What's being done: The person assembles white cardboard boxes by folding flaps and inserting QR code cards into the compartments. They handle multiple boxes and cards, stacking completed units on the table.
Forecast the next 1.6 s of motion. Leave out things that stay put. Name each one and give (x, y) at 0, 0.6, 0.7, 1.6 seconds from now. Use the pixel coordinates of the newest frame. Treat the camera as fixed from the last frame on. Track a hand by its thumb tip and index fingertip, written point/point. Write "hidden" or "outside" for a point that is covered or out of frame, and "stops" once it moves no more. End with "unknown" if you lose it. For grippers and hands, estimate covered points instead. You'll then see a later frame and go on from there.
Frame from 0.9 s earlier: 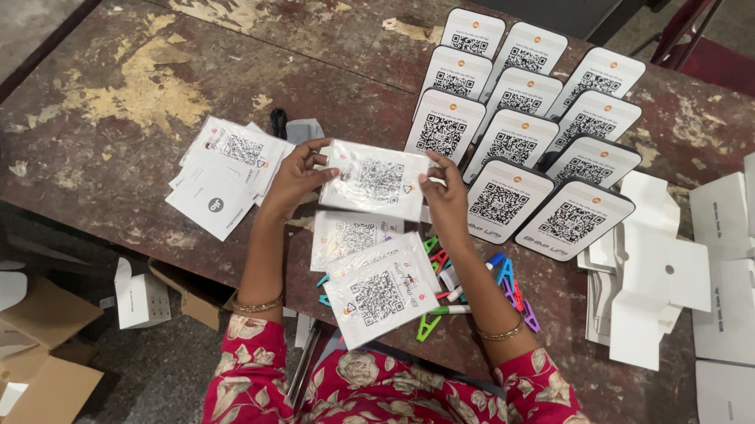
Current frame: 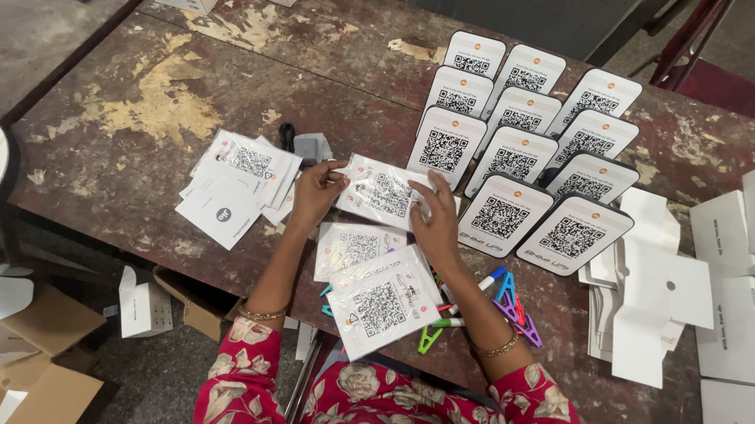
left hand: (348, 181)/(347, 163) (346, 181)/(346, 167) (345, 182)/(347, 168) (354, 197)/(353, 180)
right hand: (414, 205)/(411, 183) (391, 223)/(397, 198) (389, 228)/(395, 200) (387, 231)/(394, 203)

